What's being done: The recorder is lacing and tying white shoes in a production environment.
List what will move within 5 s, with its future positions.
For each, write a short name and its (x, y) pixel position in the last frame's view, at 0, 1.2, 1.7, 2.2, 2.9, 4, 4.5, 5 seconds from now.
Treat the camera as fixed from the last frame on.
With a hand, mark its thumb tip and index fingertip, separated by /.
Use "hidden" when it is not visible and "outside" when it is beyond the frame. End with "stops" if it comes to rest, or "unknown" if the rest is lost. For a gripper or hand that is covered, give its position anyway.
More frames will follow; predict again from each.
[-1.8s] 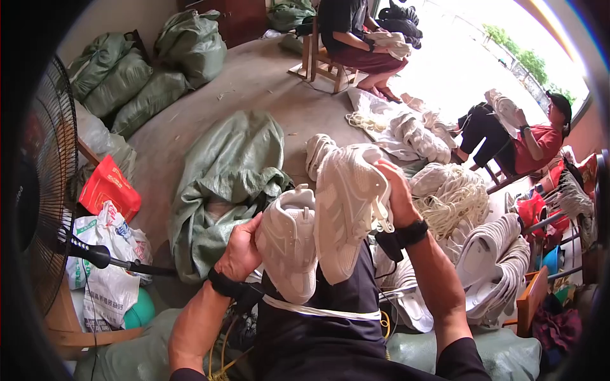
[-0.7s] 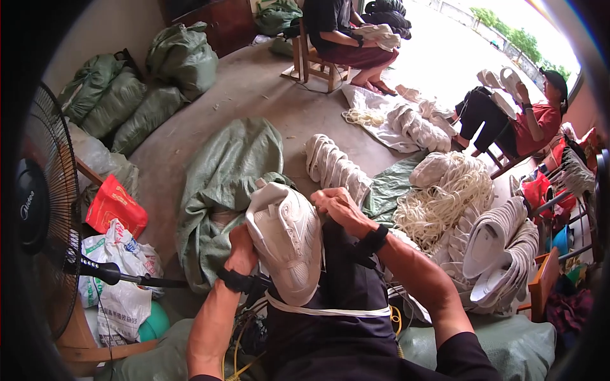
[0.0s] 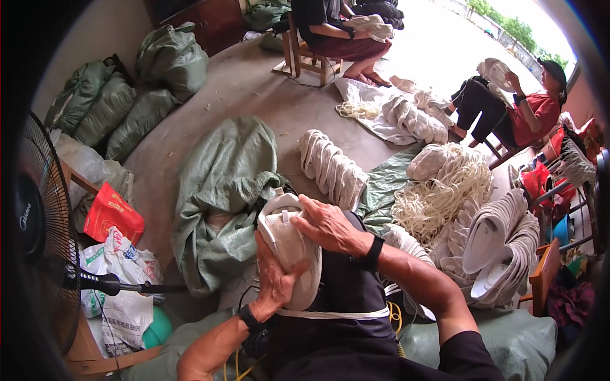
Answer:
flat white shoelace: hidden (311, 314) (314, 316) (312, 315) (327, 293) (339, 249) (329, 254) (308, 282)
left hand: (311, 264)/(263, 226) (280, 217)/(270, 197) (284, 212)/(287, 201) (292, 239)/(262, 212) (318, 301)/(319, 295) (289, 279)/(290, 285) (285, 277)/(287, 284) (300, 278)/(300, 283)
right hand: (295, 220)/(304, 206) (324, 318)/(330, 313) (321, 327)/(329, 320) (321, 324)/(328, 320) (339, 295)/(343, 294) (433, 185)/(430, 172) (373, 237)/(378, 237) (320, 283)/(318, 280)

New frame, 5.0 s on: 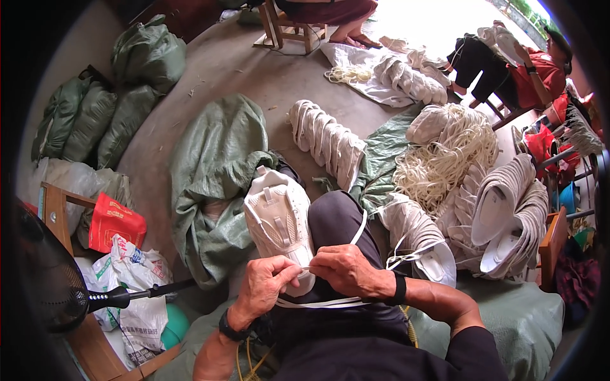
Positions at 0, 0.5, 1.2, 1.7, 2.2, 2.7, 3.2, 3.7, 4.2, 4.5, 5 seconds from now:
flat white shoelace: (307, 271) (295, 244) (294, 244) (288, 241) (288, 240) (273, 239) (292, 239) (291, 242) (292, 245) (295, 244) (293, 252)
left hand: (298, 268)/(300, 273) (276, 242)/(275, 253) (279, 242)/(275, 253) (279, 243)/(273, 252) (282, 247)/(277, 237) (211, 245)/(218, 243) (141, 337)/(141, 341) (121, 363)/(118, 364) (110, 344)/(112, 345) (138, 288)/(146, 286) (286, 285)/(298, 295)
right hand: (321, 272)/(318, 269) (310, 240)/(311, 236) (308, 239)/(308, 236) (297, 242)/(298, 238) (300, 244)/(300, 235) (323, 238)/(325, 238) (507, 171)/(506, 174) (560, 175)/(557, 172) (565, 185)/(561, 177) (451, 224)/(445, 211) (295, 304)/(286, 296)

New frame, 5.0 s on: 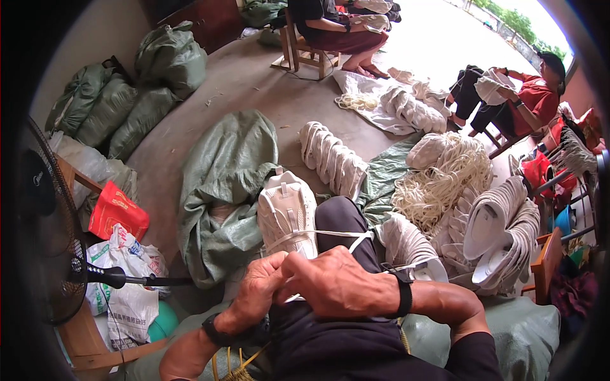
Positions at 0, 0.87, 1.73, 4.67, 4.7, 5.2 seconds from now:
flat white shoelace: (303, 232) (302, 230) (303, 232) (330, 225) (330, 225) (323, 227)
left hand: (294, 260)/(303, 274) (302, 260)/(311, 270) (309, 267)/(319, 274) (299, 233)/(291, 224) (298, 230)/(289, 221) (290, 217)/(288, 212)
right hand: (299, 282)/(293, 271) (309, 263)/(307, 254) (312, 262)/(309, 261) unknown

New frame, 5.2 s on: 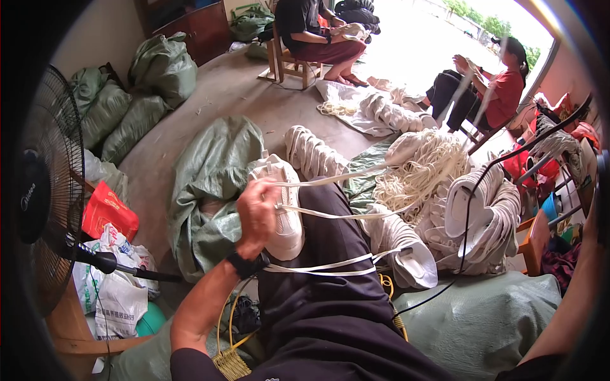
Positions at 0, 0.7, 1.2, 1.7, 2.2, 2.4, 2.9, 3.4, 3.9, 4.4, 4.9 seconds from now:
flat white shoelace: (307, 198) (289, 201) (280, 203) (283, 204) (271, 212) (277, 211) (276, 213) (270, 215) (269, 212) (268, 217) (274, 209)
left hand: (277, 188)/(275, 185) (267, 210)/(263, 196) (205, 206)/(205, 204) (269, 201)/(270, 188) (200, 191)/(185, 185) (260, 207)/(258, 197) (222, 211)/(204, 190) (202, 204)/(212, 213) (242, 202)/(245, 214) (230, 205)/(234, 212) (257, 211)/(256, 208)
right hand: (530, 54)/(514, 49) (455, 107)/(447, 109) (330, 193)/(330, 195) (300, 205)/(304, 205) (299, 209)/(303, 209) (303, 208)/(306, 210) (298, 204)/(305, 207) (299, 210)/(302, 206) (296, 206)/(292, 196) (296, 212)/(292, 198) (294, 207)/(290, 199)

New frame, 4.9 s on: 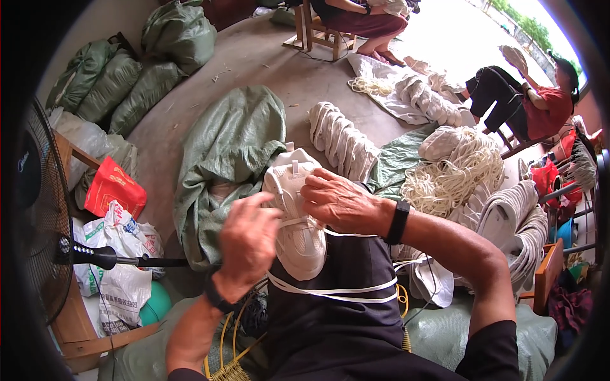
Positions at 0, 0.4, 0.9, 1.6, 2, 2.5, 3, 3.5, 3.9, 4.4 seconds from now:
flat white shoelace: (294, 222) (306, 219) (311, 225) (327, 226) (327, 221) (331, 204) (337, 238) (334, 230) (334, 205) (289, 239)
left hand: (273, 223)/(271, 219) (303, 231)/(305, 215) (308, 230)/(307, 222) (311, 230)/(311, 226) (313, 231)/(311, 228) (314, 228)/(308, 225) (311, 224)/(306, 224) (313, 227)/(306, 225) (312, 227)/(304, 226) (311, 225)/(304, 220)
right hand: (318, 220)/(315, 211) (320, 223)/(316, 216) (320, 220)/(329, 219) (307, 170)/(312, 173) (309, 156)/(312, 167) outside/(464, 2) (345, 209)/(359, 203) (325, 213)/(328, 209) (343, 121)/(353, 142) (275, 186)/(264, 195)

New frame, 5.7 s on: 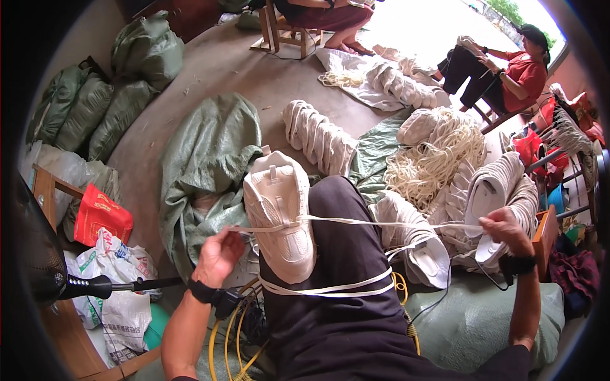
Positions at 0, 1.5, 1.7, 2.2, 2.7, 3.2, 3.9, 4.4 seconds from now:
white sneaker: (280, 216) (287, 217) (288, 217) (293, 214) (294, 214) (295, 214) (288, 215) (288, 216)
flat white shoelace: (303, 220) (258, 263) (263, 262) (279, 233) (282, 235) (286, 231) (282, 225) (272, 224)
left hand: (227, 226)/(235, 225) (98, 373)/(96, 365) (118, 315)/(117, 305) (274, 238)/(274, 243) (278, 234)/(277, 237) (280, 226)/(277, 238) (276, 237)/(273, 224) (272, 236)/(268, 229)
right hand: (482, 220)/(488, 233) (315, 245)/(295, 223) (315, 246)/(294, 225) (315, 247)/(293, 225) (315, 246)/(293, 224) (315, 247)/(293, 225) (295, 229)/(293, 227) (284, 225)/(286, 224)

